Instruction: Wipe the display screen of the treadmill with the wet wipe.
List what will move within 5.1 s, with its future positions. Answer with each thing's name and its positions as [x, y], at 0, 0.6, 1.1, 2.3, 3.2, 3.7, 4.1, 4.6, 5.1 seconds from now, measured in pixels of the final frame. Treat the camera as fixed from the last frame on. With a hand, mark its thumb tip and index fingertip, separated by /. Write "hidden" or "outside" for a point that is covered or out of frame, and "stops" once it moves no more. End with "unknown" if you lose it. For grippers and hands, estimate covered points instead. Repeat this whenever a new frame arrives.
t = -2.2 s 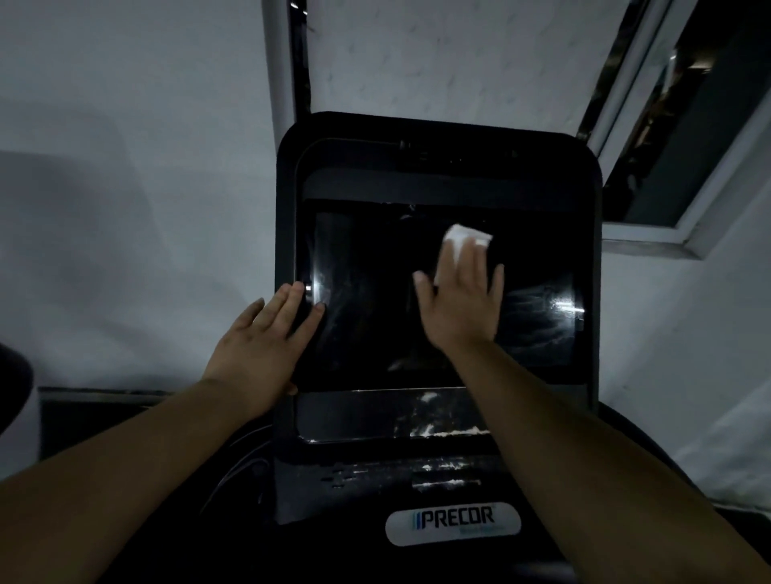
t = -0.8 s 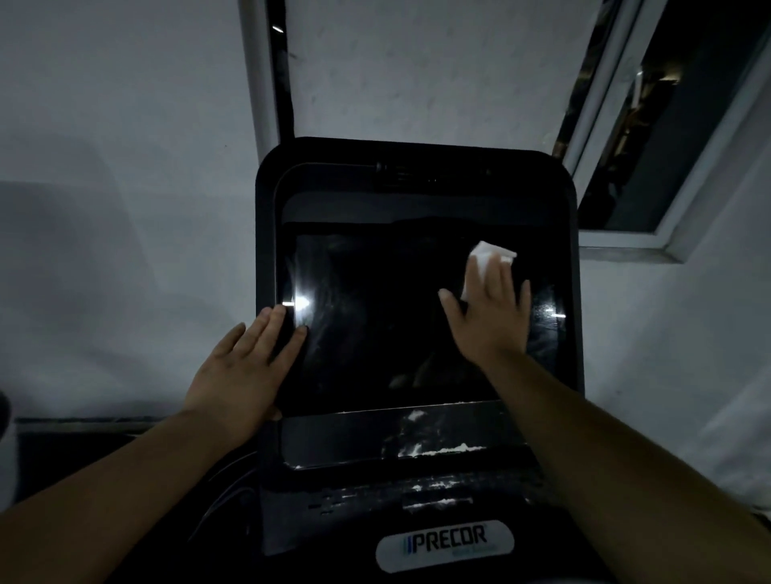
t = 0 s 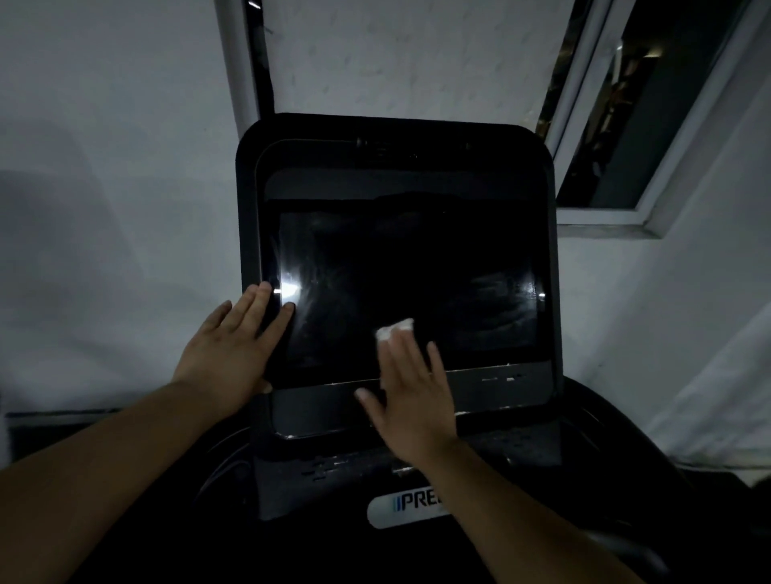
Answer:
white wet wipe: [395, 334] [490, 360] [494, 367] [310, 387] [393, 417] [424, 413] [432, 413] [527, 405] [534, 388]
left hand: [273, 384]/[287, 293] [275, 386]/[289, 295] [274, 386]/[290, 296] [268, 383]/[286, 297] [306, 508]/[323, 442] [331, 520]/[343, 458] [373, 510]/[382, 453] [393, 515]/[396, 457] [391, 522]/[391, 462]
right hand: [364, 387]/[391, 338] [451, 387]/[486, 351] [458, 401]/[487, 359] [270, 455]/[305, 396] [382, 483]/[398, 429] [421, 471]/[430, 424] [426, 467]/[436, 421] [507, 438]/[522, 402] [512, 429]/[527, 384]

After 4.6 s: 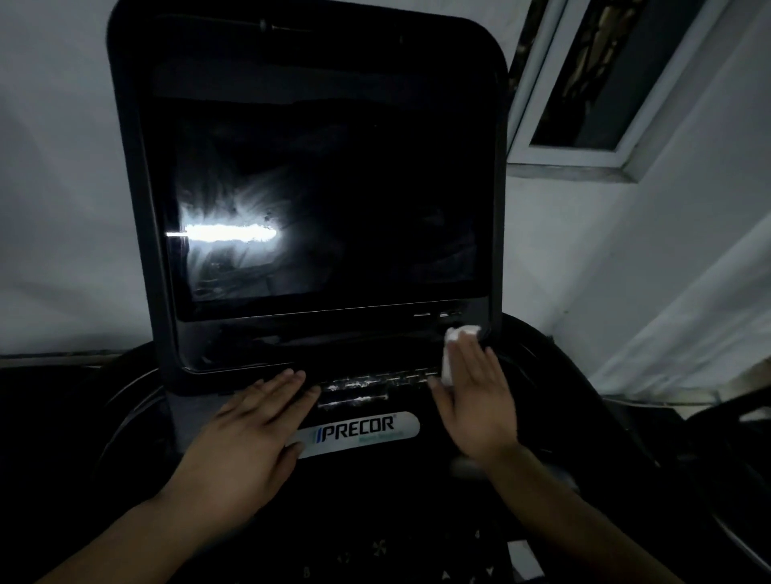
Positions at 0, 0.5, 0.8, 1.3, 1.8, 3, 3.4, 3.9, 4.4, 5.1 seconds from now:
white wet wipe: [458, 343] [466, 326] [365, 333] [219, 350] [300, 340] [408, 341] [454, 382] [416, 375] [399, 382] [483, 375]
left hand: [298, 448]/[310, 392] [294, 454]/[303, 397] [263, 465]/[274, 417] [172, 466]/[202, 426] [231, 450]/[257, 414] [286, 436]/[306, 404] [285, 442]/[303, 408] [265, 444]/[281, 411] [214, 438]/[229, 406] [235, 432]/[245, 400]
right hand: [434, 375]/[454, 340] [439, 366]/[462, 322] [336, 399]/[358, 345] [227, 413]/[231, 358] [285, 398]/[304, 354] [386, 376]/[406, 346] [404, 401]/[440, 380] [369, 396]/[409, 371] [347, 414]/[391, 388] [439, 385]/[466, 377]

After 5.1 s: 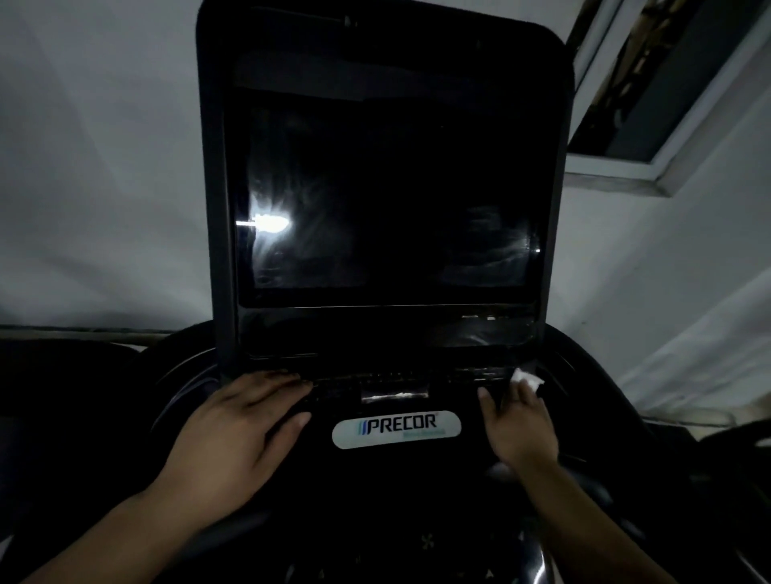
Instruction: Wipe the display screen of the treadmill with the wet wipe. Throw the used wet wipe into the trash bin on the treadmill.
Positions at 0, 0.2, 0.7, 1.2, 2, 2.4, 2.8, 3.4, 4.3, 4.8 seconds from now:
white wet wipe: [525, 380] [507, 379] [318, 386] [281, 401] [276, 415] [310, 415] [306, 422] [288, 290] [491, 301] [674, 409]
left hand: [302, 419]/[306, 389] [321, 415]/[324, 387] [287, 440]/[311, 396] [253, 470]/[275, 406] [253, 442]/[261, 373] [265, 449]/[272, 373] [257, 439]/[270, 369] [233, 360]/[233, 289] [460, 274]/[491, 278] [568, 440]/[551, 298]
right hand: [484, 387]/[504, 381] [464, 391]/[494, 379] [276, 455]/[285, 411] [236, 478]/[237, 412] [251, 481]/[270, 424] [291, 467]/[305, 441] [325, 475]/[319, 467] [303, 281]/[292, 267] [471, 300]/[471, 296] [709, 434]/[682, 412]

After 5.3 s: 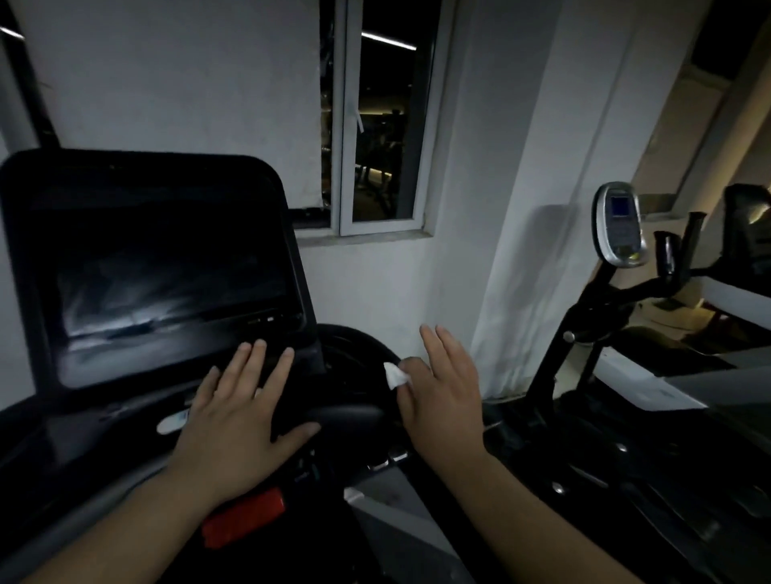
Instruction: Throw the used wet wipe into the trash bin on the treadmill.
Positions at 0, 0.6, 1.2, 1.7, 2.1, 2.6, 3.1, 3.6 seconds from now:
white wet wipe: [396, 376] outside outside outside outside outside outside outside
left hand: [316, 423]/[284, 346] outside/[349, 538] outside outside unknown
right hand: [407, 381]/[406, 380] outside outside outside outside outside outside outside

